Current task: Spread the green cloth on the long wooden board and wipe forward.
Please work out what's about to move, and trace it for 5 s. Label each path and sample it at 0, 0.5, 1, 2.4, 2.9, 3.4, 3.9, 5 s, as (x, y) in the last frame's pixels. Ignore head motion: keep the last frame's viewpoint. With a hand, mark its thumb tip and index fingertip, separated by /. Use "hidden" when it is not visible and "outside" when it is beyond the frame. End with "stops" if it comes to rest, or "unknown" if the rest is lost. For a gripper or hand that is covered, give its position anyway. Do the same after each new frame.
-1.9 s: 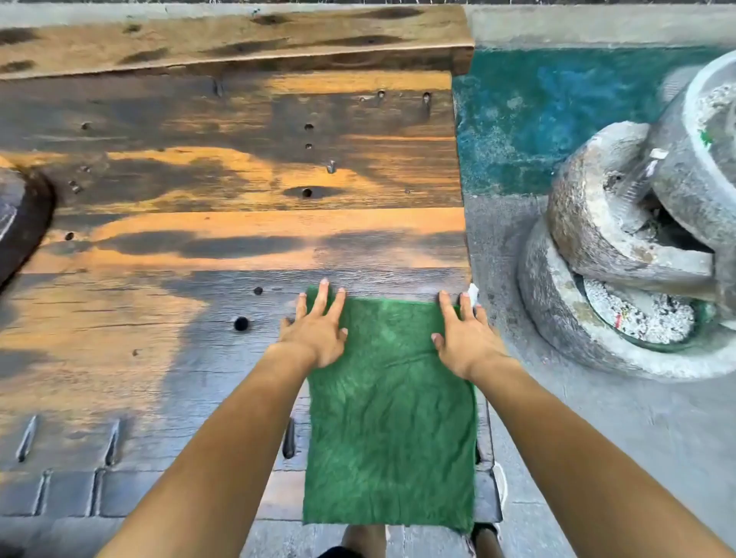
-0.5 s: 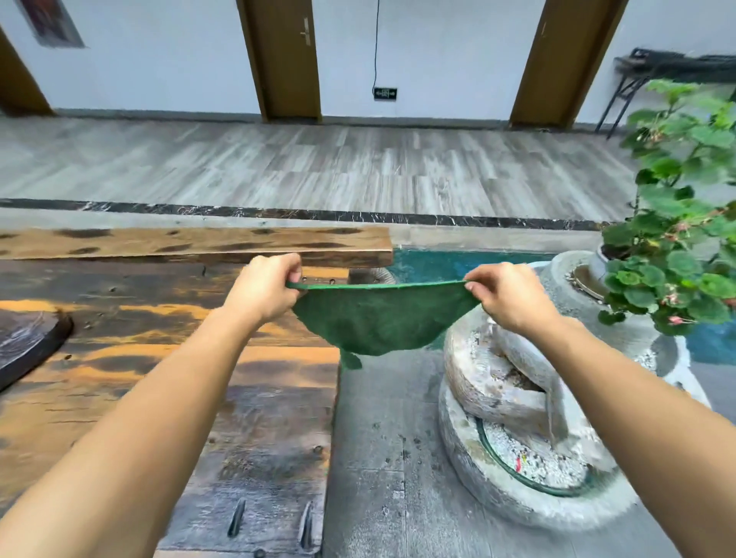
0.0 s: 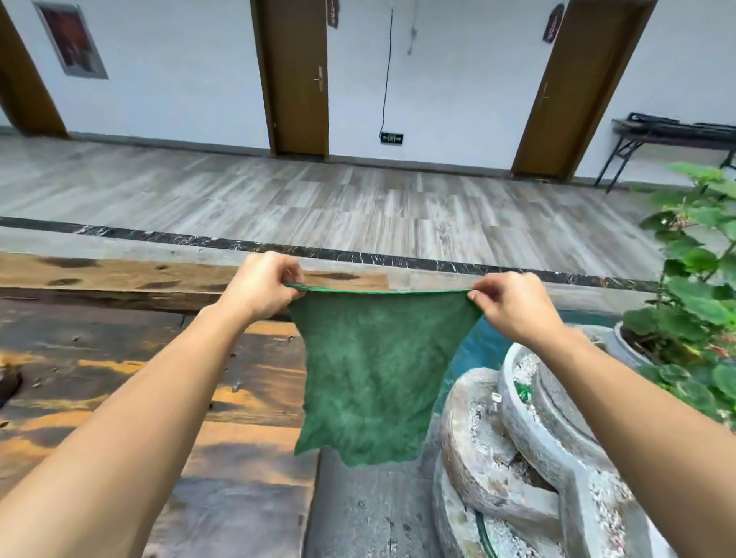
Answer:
green cloth: (377, 370) (383, 267) (398, 258) (374, 227) (369, 275) (369, 279) stops
left hand: (294, 296)/(299, 288) (314, 241)/(318, 234) (348, 212)/(351, 207) (343, 212)/(346, 213) (344, 298)/(344, 295) (371, 288)/(364, 282) (373, 296)/(365, 292) (372, 287)/(360, 288)
right hand: (473, 294)/(471, 294) (456, 234)/(455, 234) (454, 208)/(453, 209) (405, 212)/(404, 214) (395, 300)/(395, 301) (372, 281)/(368, 274) (368, 284)/(363, 282) (374, 287)/(360, 282)

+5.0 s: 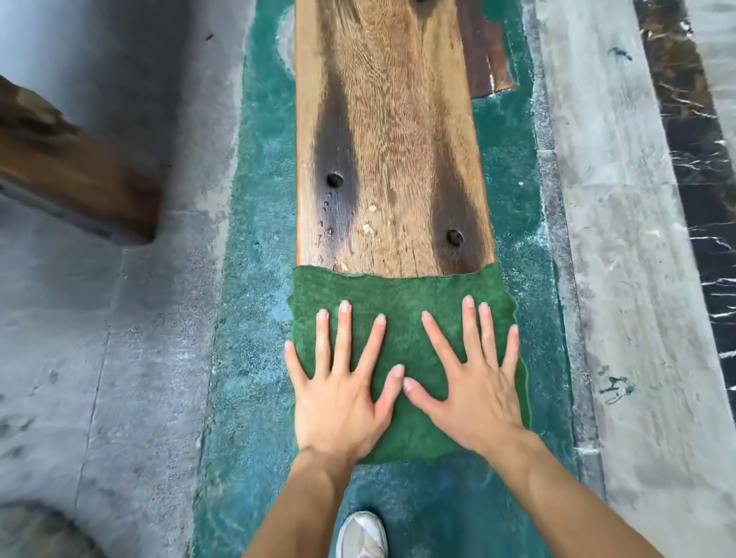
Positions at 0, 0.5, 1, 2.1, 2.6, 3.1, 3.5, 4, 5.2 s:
green cloth: (406, 361) (374, 359) (379, 357) (363, 241) (363, 184) (354, 129) (352, 97) (351, 54) outside
left hand: (394, 371)/(375, 319) (351, 357)/(334, 311) (357, 347)/(332, 301) (335, 230)/(316, 193) (337, 178)/(320, 143) (333, 124)/(316, 92) (331, 94)/(315, 62) (331, 52)/(316, 22) outside
right hand: (408, 379)/(431, 315) (377, 360)/(387, 307) (374, 345)/(386, 293) (359, 234)/(372, 189) (361, 180)/(374, 143) (356, 130)/(370, 96) (352, 96)/(367, 62) (351, 51)/(365, 21) outside

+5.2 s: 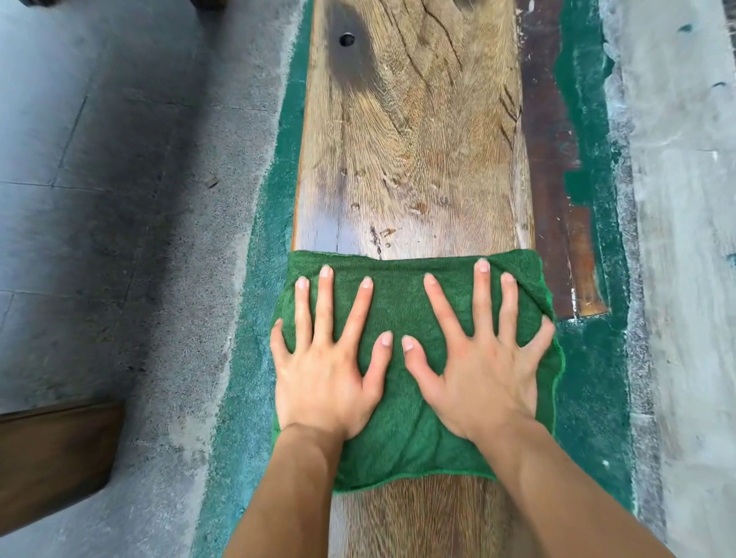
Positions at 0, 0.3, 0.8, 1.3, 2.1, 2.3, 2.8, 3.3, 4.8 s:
green cloth: (416, 367) (415, 335) (416, 274) (414, 215) (412, 140) (411, 126) (412, 90) (415, 41) outside
left hand: (382, 337)/(362, 282) (382, 307)/(362, 254) (384, 237)/(366, 186) (382, 188)/(366, 141) (386, 116)/(370, 77) (387, 100)/(372, 65) (389, 69)/(374, 32) (390, 20)/outside outside
right hand: (411, 337)/(436, 279) (410, 307)/(435, 251) (408, 251)/(433, 200) (408, 191)/(433, 147) (410, 126)/(433, 90) (410, 115)/(434, 79) (411, 83)/(435, 46) (411, 33)/outside outside

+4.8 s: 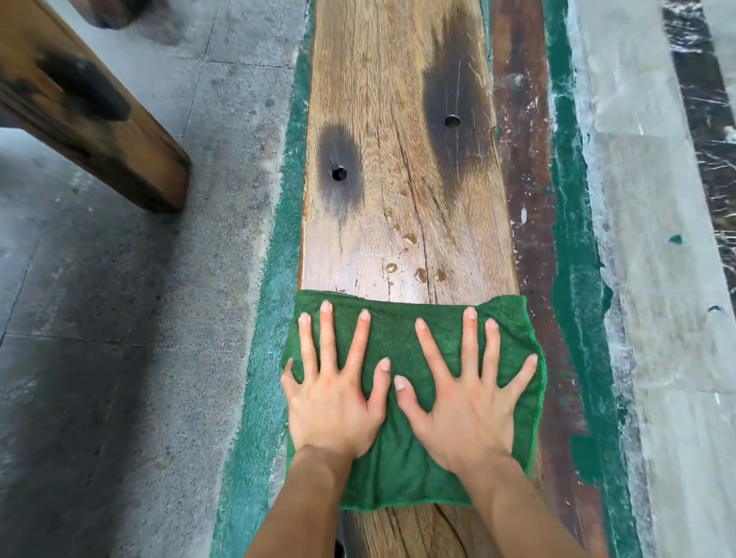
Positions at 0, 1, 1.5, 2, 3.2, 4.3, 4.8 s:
green cloth: (414, 400) (410, 282) (407, 265) (402, 215) (396, 121) (392, 57) (398, 24)
left hand: (381, 367)/(360, 317) (379, 255)/(359, 210) (376, 241)/(358, 200) (375, 195)/(359, 156) (373, 106)/(357, 74) (372, 45)/(362, 14) (376, 6)/outside
right hand: (403, 378)/(425, 324) (398, 261)/(418, 217) (397, 250)/(417, 203) (395, 204)/(414, 161) (393, 109)/(406, 73) (387, 50)/(404, 18) (390, 19)/outside

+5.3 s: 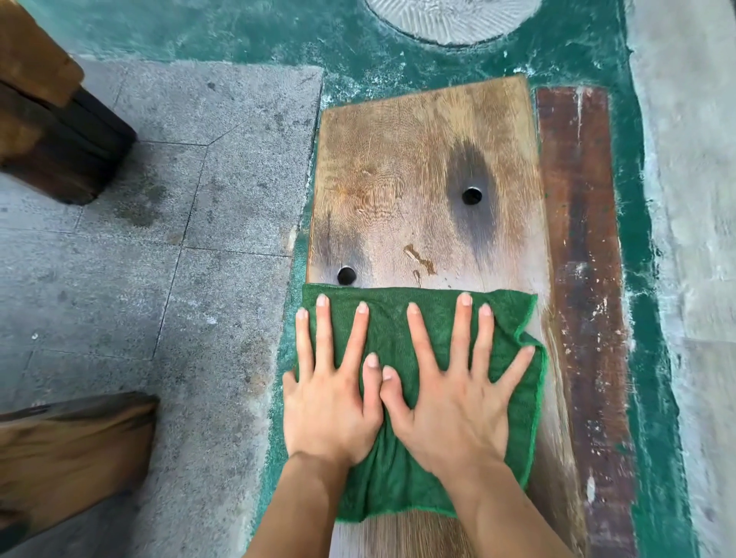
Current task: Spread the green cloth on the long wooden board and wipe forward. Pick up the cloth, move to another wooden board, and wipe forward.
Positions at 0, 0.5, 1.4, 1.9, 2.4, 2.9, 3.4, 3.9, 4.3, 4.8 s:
green cloth: (416, 402) (410, 358) (445, 256) (449, 217) (449, 195) (453, 166) (453, 156) (451, 72) outside hidden
left hand: (375, 363)/(362, 308) (373, 321)/(360, 268) (429, 227)/(415, 181) (431, 190)/(420, 149) (432, 174)/(419, 135) (432, 145)/(418, 106) (432, 107)/(400, 121) (439, 10)/(391, 28) outside unknown
right hand: (394, 370)/(422, 309) (392, 330)/(420, 272) (442, 238)/(473, 197) (447, 204)/(476, 161) (450, 181)/(478, 139) (449, 152)/(475, 111) (451, 115)/(478, 112) (483, 32)/(516, 62) outside unknown

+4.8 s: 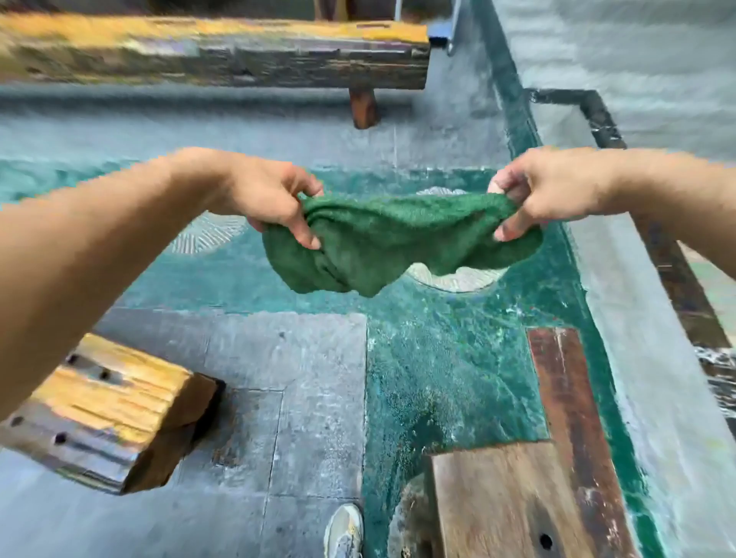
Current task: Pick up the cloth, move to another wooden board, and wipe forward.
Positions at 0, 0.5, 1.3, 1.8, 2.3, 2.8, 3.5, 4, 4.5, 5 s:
green cloth: (397, 238) outside outside outside (64, 422) (94, 414) (110, 415) (99, 408) (65, 393) (37, 382)
left hand: (313, 249)/(315, 234) outside outside outside (53, 549)/(67, 533) (71, 435)/(47, 438) (108, 434)/(80, 433) (84, 420)/(54, 421) (48, 402)/(19, 404) (20, 389)/outside
right hand: (497, 245)/(507, 224) outside outside outside (159, 344)/(155, 361) (80, 415)/(68, 390) (110, 422)/(100, 390) (85, 410)/(79, 379) (49, 392)/(45, 363) (21, 379)/(20, 352)

